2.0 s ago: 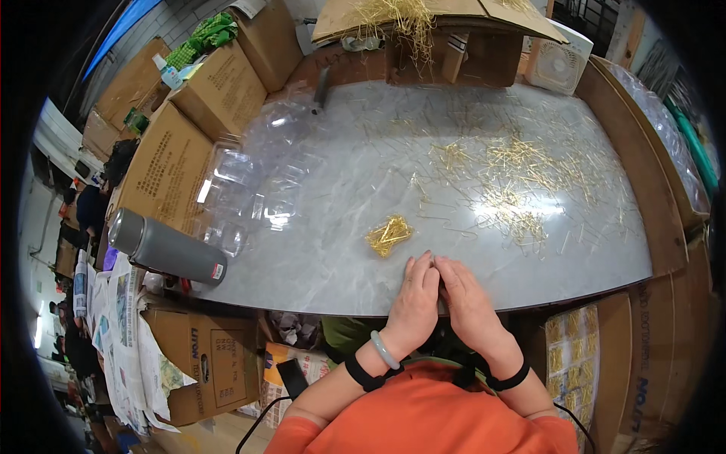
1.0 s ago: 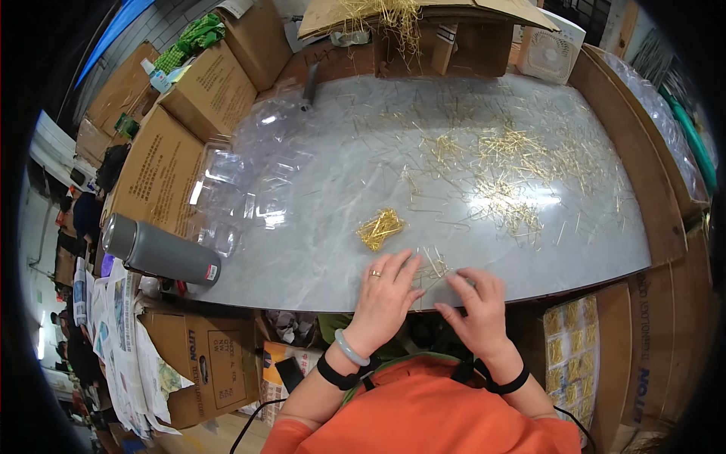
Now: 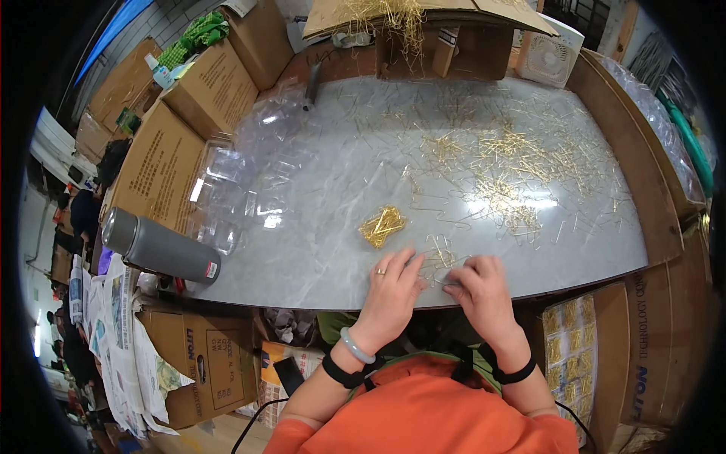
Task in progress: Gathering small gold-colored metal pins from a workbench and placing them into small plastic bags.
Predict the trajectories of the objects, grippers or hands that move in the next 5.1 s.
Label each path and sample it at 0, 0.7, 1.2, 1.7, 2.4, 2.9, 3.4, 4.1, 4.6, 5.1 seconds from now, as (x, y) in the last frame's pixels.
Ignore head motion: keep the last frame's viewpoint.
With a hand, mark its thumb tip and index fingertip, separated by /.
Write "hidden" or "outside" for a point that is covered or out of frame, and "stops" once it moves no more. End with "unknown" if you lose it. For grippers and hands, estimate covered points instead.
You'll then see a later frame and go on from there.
small clear plastic box of gold pins: (382, 226) (382, 226) (382, 226) (382, 226) (382, 226) (382, 226) (390, 224) (417, 345) (425, 341) (427, 342)
small bunch of gold pins: (438, 262) (440, 267) (434, 271) (436, 282) (430, 292) (421, 294) (435, 275) (440, 277) (436, 291) (439, 308)
left hand: (426, 289)/(418, 258) (426, 283)/(419, 250) (425, 281)/(426, 261) (413, 294)/(422, 272) (422, 300)/(423, 286) (410, 296)/(411, 281) (365, 228)/(365, 235) (387, 339)/(392, 342) (400, 334)/(403, 340) (398, 336)/(403, 340)
right hand: (450, 290)/(453, 275) (466, 279)/(469, 259) (438, 281)/(437, 258) (442, 294)/(441, 268) (441, 296)/(438, 285) (444, 303)/(434, 290) (454, 284)/(452, 272) (457, 285)/(456, 272) (453, 300)/(452, 288) (458, 315)/(451, 303)

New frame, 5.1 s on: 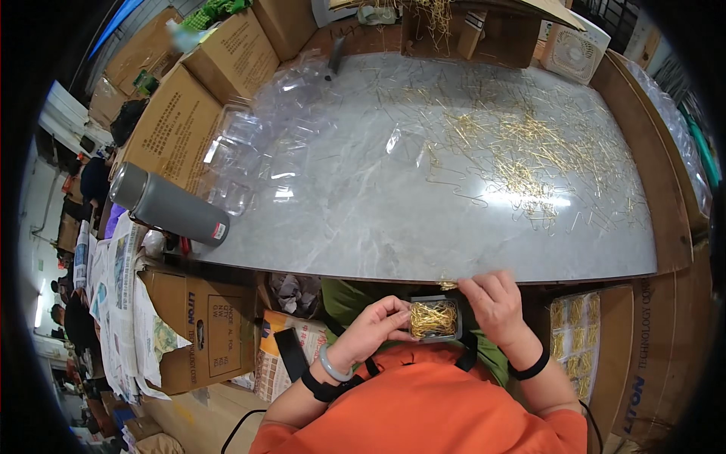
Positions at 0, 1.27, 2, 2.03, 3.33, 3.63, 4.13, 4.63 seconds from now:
small clear plastic box of gold pins: (434, 319) (439, 255) (441, 258) (441, 256) (439, 252) (429, 250) (437, 247) (446, 248)
left hand: (405, 311)/(409, 316) (421, 257)/(419, 228) (436, 269)/(433, 231) (436, 268)/(434, 231) (430, 274)/(426, 223) (433, 277)/(410, 211) (418, 279)/(403, 206) (430, 281)/(432, 226)
right hand: (468, 294)/(462, 280) (451, 243)/(451, 239) (468, 256)/(471, 236) (470, 260)/(474, 241) (431, 272)/(457, 225) (418, 259)/(439, 220) (427, 255)/(440, 227) (429, 255)/(450, 224)

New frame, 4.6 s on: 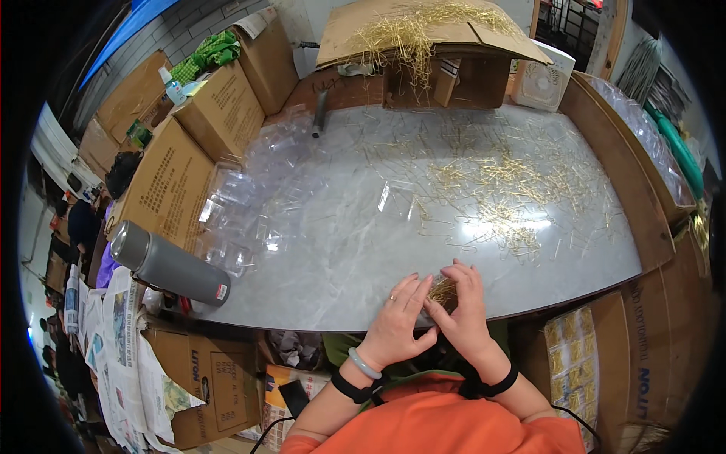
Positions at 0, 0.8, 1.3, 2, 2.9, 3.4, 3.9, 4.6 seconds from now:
small clear plastic box of gold pins: (442, 294) (440, 300) (426, 304) (435, 294) (444, 293) (432, 299) (434, 291) (522, 296)
left hand: (430, 325)/(427, 276) (434, 321)/(431, 286) (424, 328)/(416, 278) (422, 315)/(420, 279) (429, 312)/(431, 279) (433, 326)/(411, 262) (426, 320)/(400, 260) (431, 324)/(413, 274)
right hand: (426, 302)/(443, 271) (439, 316)/(450, 270) (422, 331)/(433, 279) (605, 222)/(620, 222) (463, 279)/(458, 258) (428, 314)/(433, 274) (424, 309)/(433, 274) (513, 312)/(521, 283)

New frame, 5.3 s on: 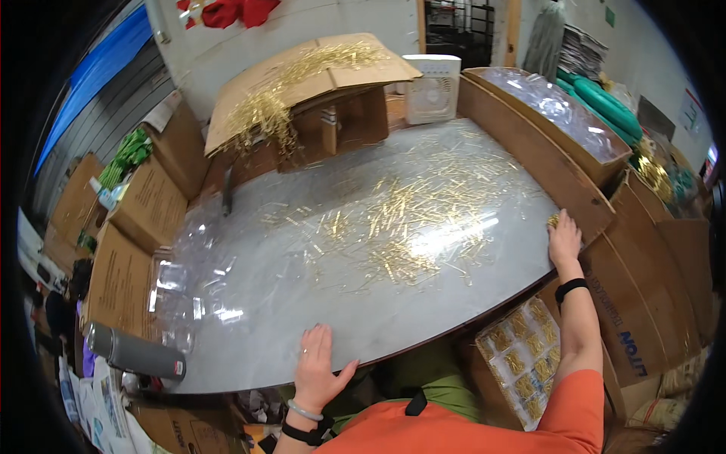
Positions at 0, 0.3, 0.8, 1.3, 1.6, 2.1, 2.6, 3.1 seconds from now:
loose cluster of gold pins: hidden (419, 263) (374, 291) (363, 289) (369, 284) (373, 276) (372, 257) (361, 263)
left hand: (354, 362)/(328, 327) (358, 360)/(331, 327) (365, 358)/(338, 324) (368, 359)/(341, 325) (365, 360)/(343, 329) (356, 359)/(340, 331) (350, 347)/(339, 324) (349, 342)/(338, 320)
right hand: (550, 229)/(566, 212) (471, 269)/(477, 236) (374, 331)/(375, 294) (363, 344)/(357, 309) (362, 334)/(360, 304) (368, 327)/(368, 302) (367, 309)/(365, 282) (367, 315)/(362, 292)

